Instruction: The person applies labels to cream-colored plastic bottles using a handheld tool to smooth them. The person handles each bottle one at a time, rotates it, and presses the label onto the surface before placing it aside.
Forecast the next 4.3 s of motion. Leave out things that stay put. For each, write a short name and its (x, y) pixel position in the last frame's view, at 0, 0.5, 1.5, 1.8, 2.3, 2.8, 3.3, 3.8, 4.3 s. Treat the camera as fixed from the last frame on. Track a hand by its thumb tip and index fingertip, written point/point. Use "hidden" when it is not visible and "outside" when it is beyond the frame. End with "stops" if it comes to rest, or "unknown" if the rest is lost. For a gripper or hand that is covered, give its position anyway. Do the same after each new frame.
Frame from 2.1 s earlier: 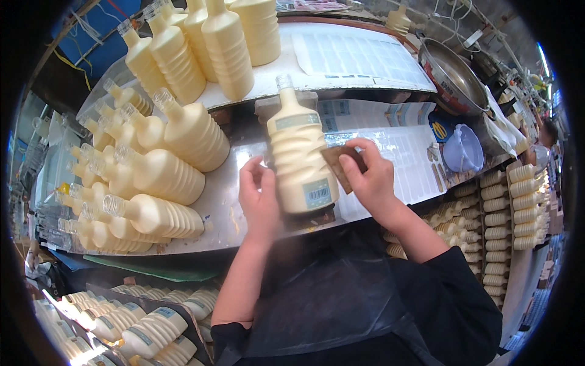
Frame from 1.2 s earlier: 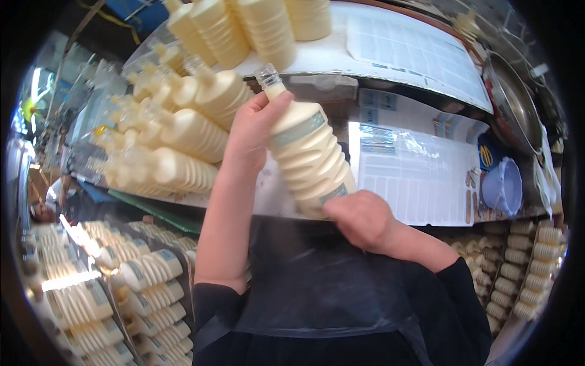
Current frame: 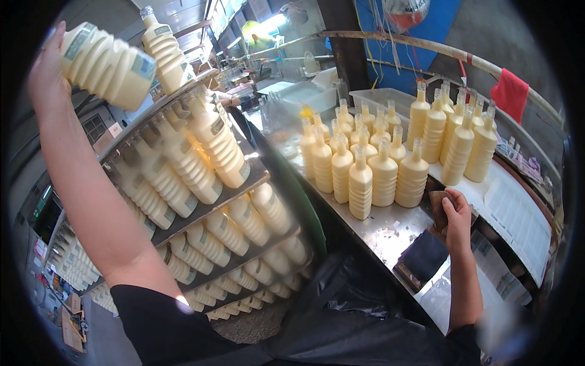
cream ribbed bottle with barcode label: (103, 64) (129, 79) hidden hidden hidden hidden hidden hidden hidden
cream ribbed bottle: (458, 151) (458, 151) (458, 151) (458, 151) (463, 157) (450, 229) (446, 235) stops
flat brown scraper card: (439, 208) (433, 217) (450, 231) (454, 267) (461, 270) (432, 278) (428, 291) outside hidden
left hand: (60, 27)/(65, 31) (114, 33)/(116, 41) unknown
right hand: (445, 199)/(445, 189) (438, 208)/(439, 200) (456, 235)/(459, 218) (458, 270)/(462, 252) (467, 263)/(465, 256) (442, 251)/(461, 243) (444, 271)/(459, 263) outside outside

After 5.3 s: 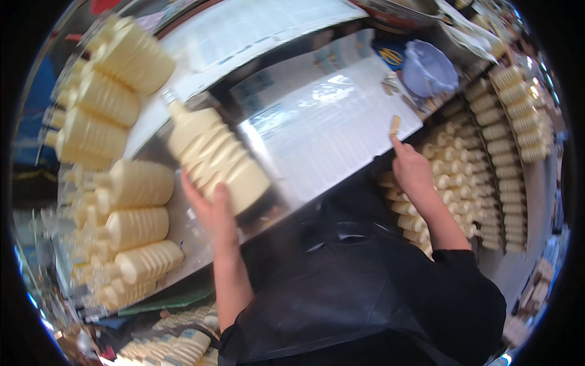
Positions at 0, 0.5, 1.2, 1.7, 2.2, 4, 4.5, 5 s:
flat brown scraper card: hidden hidden (362, 199) (267, 163) (249, 154) (251, 154) (254, 138) (249, 153)
gold label strip: (395, 126) (394, 128) (310, 158) (199, 147) (195, 139) (197, 141) (197, 142) (200, 138)
left hand: (219, 184)/(184, 170) (214, 185)/(183, 171) (303, 165)/(299, 152) (194, 151)/(196, 153) (188, 149)/(183, 156) (179, 155)/(176, 155) (164, 152)/(168, 145) (188, 137)/(179, 136)
right hand: (399, 158)/(394, 136) (395, 152)/(394, 141) (327, 162)/(308, 158) (220, 138)/(224, 144) (212, 124)/(220, 127) (206, 129)/(217, 119) (213, 113)/(214, 113) (210, 123)/(216, 121)

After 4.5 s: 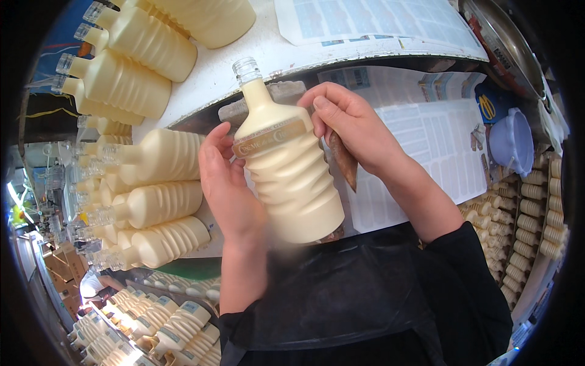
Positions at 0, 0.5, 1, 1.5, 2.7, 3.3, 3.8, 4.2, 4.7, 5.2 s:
flat brown scraper card: (344, 160) (330, 173) (332, 171) (326, 177) (336, 104) (332, 173) (334, 175) (334, 181) (330, 180) (328, 180)
gold label strip: (270, 138) (274, 133) (275, 133) (274, 134) (278, 132) (273, 133) (279, 133) stops
left hand: (221, 140)/(227, 128) (261, 129)/(245, 119) (253, 130)/(244, 120) (254, 129)/(247, 120) (236, 132)/(250, 121) (239, 133)/(254, 122) (240, 129)/(258, 123) (273, 129)/(257, 121) (235, 127)/(251, 126) (257, 119)/(256, 125)
right hand: (302, 109)/(300, 106) (293, 118)/(299, 115) (293, 114)/(298, 112) (286, 124)/(304, 113) (335, 114)/(332, 96) (287, 126)/(306, 110) (290, 127)/(308, 111) (288, 135)/(316, 110) (282, 134)/(313, 111) (282, 135)/(313, 110)

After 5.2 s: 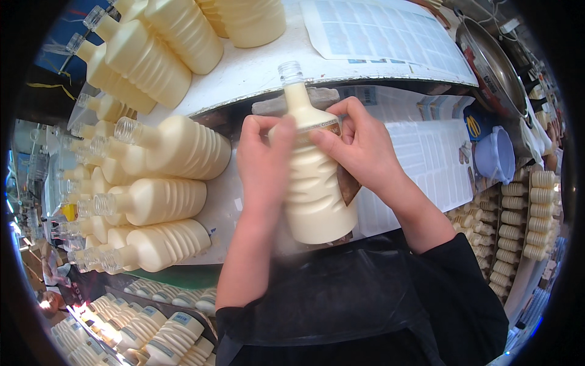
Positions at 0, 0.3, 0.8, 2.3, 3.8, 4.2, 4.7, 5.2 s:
flat brown scraper card: (348, 181) (348, 181) (348, 182) hidden (285, 103) (336, 84) (341, 93) (340, 90)
gold label strip: (307, 135) (306, 134) (308, 134) (314, 134) hidden (303, 138) (301, 138) (296, 140)
left hand: (287, 119)/(278, 127) (281, 128)/(281, 125) (276, 128)/(283, 126) (252, 137)/(286, 124) (277, 134)/(286, 125) (289, 158)/(264, 132) (322, 184)/(258, 132) (312, 191)/(274, 149)
right hand: (312, 136)/(335, 119) (313, 135)/(335, 118) (314, 134)/(335, 119) (291, 186)/(278, 174) (298, 109)/(292, 83) (340, 91)/(338, 67) (346, 99)/(348, 77) (346, 100)/(346, 76)

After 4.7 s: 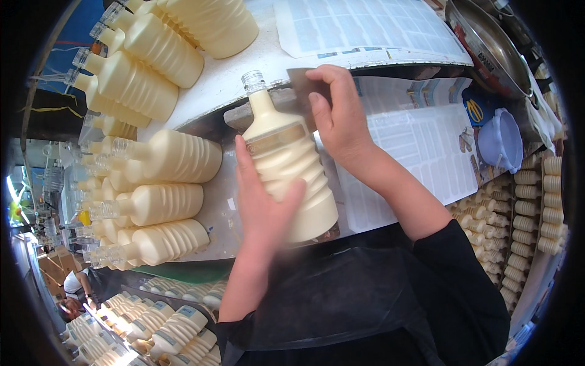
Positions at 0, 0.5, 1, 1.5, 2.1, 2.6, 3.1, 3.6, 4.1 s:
cream ribbed bottle: (289, 172) (290, 172) (297, 175) (298, 166) (290, 166) (286, 159) (289, 168) (284, 167) (284, 170)
flat brown scraper card: (308, 91) (306, 89) (237, 100) (294, 95) (292, 100) (307, 108) (319, 115) (356, 127) (380, 137)
left hand: (299, 182)/(237, 138) (289, 189)/(258, 150) (313, 176)/(271, 145) (271, 141)/(269, 132) (243, 142)/(269, 132) (229, 152)/(246, 128) (296, 174)/(240, 132) (292, 171)/(235, 141) (286, 196)/(246, 161)
right hand: (315, 96)/(314, 74) (313, 98)/(310, 74) (251, 121)/(242, 96) (305, 95)/(298, 74) (306, 112)/(300, 89) (230, 178)/(230, 173) (326, 111)/(323, 92) (287, 174)/(271, 161) (374, 104)/(376, 100)

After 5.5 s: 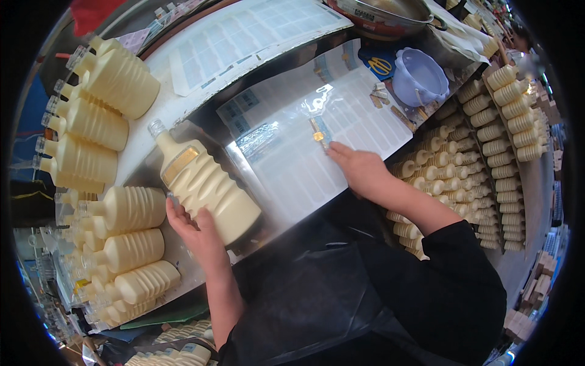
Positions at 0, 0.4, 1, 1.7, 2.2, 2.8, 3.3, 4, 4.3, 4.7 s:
flat brown scraper card: hidden hidden (308, 258) (286, 229) (290, 227) (291, 224) stops
pale blue label with gold square: (320, 134) (330, 180) (255, 237) (229, 228) (235, 225) stops
left hand: (201, 209)/(172, 198) (246, 227)/(230, 217) (255, 229)/(245, 226) (227, 235)/(224, 239) (216, 223)/(204, 213) (219, 220)/(205, 212) (210, 228)/(203, 212) unknown
right hand: (349, 170)/(334, 151) (344, 196)/(337, 186) (274, 229)/(257, 201) (247, 208)/(261, 204) (248, 203)/(248, 184) (246, 202)/(245, 183) (248, 196)/(241, 181) stops

